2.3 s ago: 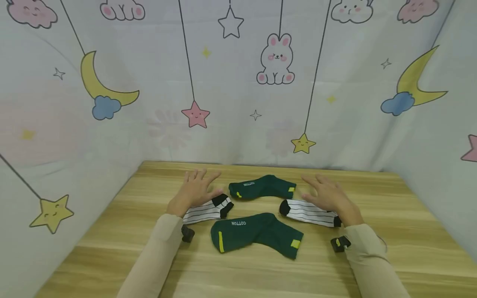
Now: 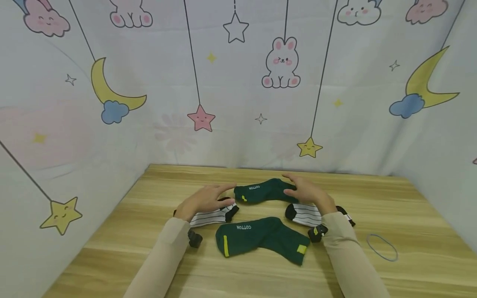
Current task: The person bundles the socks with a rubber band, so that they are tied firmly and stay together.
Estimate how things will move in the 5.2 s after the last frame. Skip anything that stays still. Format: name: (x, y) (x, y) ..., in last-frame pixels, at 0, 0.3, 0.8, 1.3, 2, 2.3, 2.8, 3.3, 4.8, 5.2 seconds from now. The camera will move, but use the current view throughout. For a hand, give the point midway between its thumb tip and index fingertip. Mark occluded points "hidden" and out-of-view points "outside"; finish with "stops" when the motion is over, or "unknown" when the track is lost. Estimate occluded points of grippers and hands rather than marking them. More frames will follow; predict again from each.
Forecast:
dark green sock with yellow marks: (268, 190) (268, 190) (267, 191) (265, 195) (265, 197) (265, 198) (266, 198) (266, 199) (267, 197) (267, 201)
left hand: (231, 192) (231, 195) (231, 201) (229, 204) (228, 205) (229, 207) (231, 208) (229, 206) (225, 201) (227, 201)
right hand: (279, 181) (280, 185) (281, 188) (283, 190) (287, 197) (288, 197) (287, 198) (288, 196) (291, 188) (290, 190)

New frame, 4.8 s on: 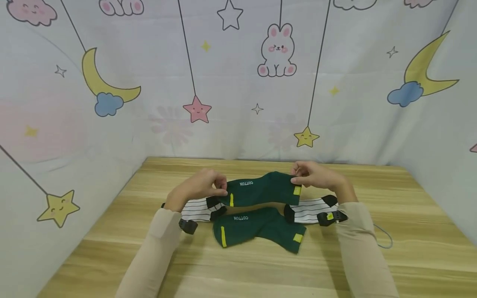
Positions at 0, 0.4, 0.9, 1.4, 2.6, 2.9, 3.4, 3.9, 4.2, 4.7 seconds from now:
dark green sock with yellow marks: (263, 189) (263, 193) (264, 198) (263, 206) (262, 220) stops
white sock with black stripes: (313, 211) (313, 211) (313, 211) (313, 211) (313, 211) (313, 211) (317, 208) (313, 204) (307, 203) (290, 201)
left hand: (221, 193) (223, 193) (222, 199) (221, 207) (218, 223) (217, 223) (216, 223) (219, 220) (229, 210) (232, 207)
right hand: (287, 179) (286, 182) (289, 190) (289, 196) (292, 211) (294, 209) (291, 204) (287, 200) (282, 198) (268, 195)

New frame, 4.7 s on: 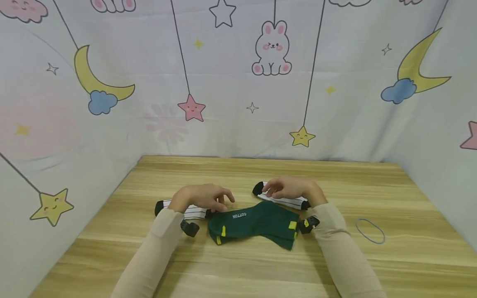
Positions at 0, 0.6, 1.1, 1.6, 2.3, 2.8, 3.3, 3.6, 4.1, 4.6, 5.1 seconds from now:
white sock with black stripes: (282, 198) (275, 196) (275, 194) (276, 193) (271, 193) (267, 194) (264, 194) (263, 195) (261, 191) (261, 189) (261, 186)
left hand: (226, 205) (232, 199) (237, 203) (239, 200) (240, 198) (239, 200) (236, 199) (235, 200) (232, 195) (232, 191) (230, 189)
right hand: (263, 193) (262, 189) (282, 191) (292, 195) (290, 195) (287, 195) (283, 193) (283, 191) (281, 187) (280, 183) (280, 181)

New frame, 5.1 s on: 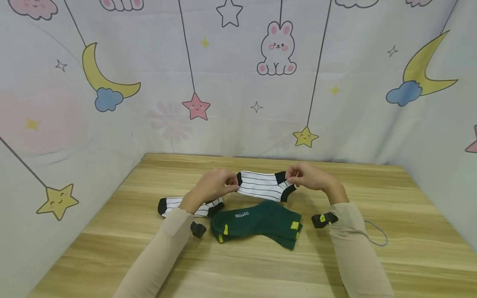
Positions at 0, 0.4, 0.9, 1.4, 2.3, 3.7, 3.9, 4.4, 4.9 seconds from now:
white sock with black stripes: (264, 185) (264, 185) (264, 187) (263, 191) (262, 200) (261, 216) (262, 219) stops
left hand: (233, 188) (233, 187) (231, 187) (231, 188) (235, 196) (228, 218) (227, 220) (227, 222) (226, 225)
right hand: (283, 180) (284, 179) (283, 180) (284, 183) (285, 190) (285, 205) (285, 206) (285, 212) (284, 215)

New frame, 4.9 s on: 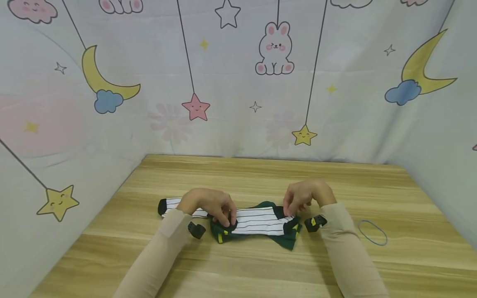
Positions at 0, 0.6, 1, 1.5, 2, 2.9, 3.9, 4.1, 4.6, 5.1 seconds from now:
dark green sock with yellow marks: (264, 205) (262, 203) (261, 196) (261, 190) stops
dark green sock with yellow marks: (280, 242) (279, 237) (278, 227) (277, 221) stops
white sock with black stripes: (261, 221) (259, 216) (259, 207) (257, 202) stops
white sock with black stripes: (197, 213) (197, 213) (197, 213) (197, 213) (197, 213) (197, 213) (197, 213) (191, 205) stops
left hand: (227, 224) (228, 217) (228, 209) (229, 204) (230, 202) (229, 202) (214, 195) (208, 195) (196, 195) (192, 193)
right hand: (284, 214) (282, 209) (278, 201) (277, 196) stops

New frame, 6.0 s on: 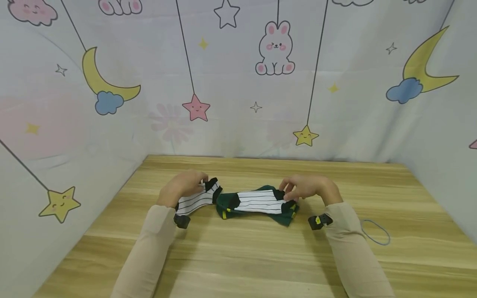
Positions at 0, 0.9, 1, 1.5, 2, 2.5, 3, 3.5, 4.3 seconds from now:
white sock with black stripes: (195, 200) (209, 190) (212, 191) (220, 195) (229, 200) (230, 207) (248, 202) (260, 201) (255, 198)
left hand: (203, 185) (216, 174) (219, 174) (229, 179) (237, 184) (239, 186) (238, 192) (232, 200) (226, 186)
right hand: (277, 194) (275, 192) (274, 192) (265, 188) (252, 192) (250, 195) (261, 186) (271, 184) (279, 186)

